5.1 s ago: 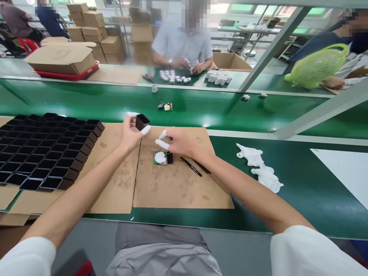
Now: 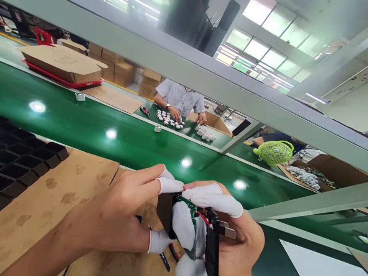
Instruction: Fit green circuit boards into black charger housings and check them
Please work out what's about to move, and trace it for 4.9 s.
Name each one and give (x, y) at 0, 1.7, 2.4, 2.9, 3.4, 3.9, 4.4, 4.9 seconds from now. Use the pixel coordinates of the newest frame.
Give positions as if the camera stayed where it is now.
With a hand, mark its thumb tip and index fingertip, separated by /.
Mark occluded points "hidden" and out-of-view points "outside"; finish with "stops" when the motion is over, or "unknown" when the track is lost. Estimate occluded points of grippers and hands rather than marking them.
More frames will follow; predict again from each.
black charger housing: (166, 215) (165, 214) (167, 214) (167, 214) (168, 214) (172, 211) (172, 211) (171, 200)
green circuit board with black plug cap: (194, 228) (195, 229) (194, 228) (192, 226) (184, 221) (185, 217) (186, 215) (182, 203)
left hand: (167, 223)/(188, 200) (168, 223)/(186, 193) (171, 225)/(191, 193) unknown
right hand: (163, 265)/(192, 200) (174, 226)/(195, 204) (164, 263)/(193, 199) (162, 265)/(193, 199) (156, 241)/(181, 197) (182, 222)/(185, 181) (167, 220)/(180, 183) (181, 203)/(187, 177)

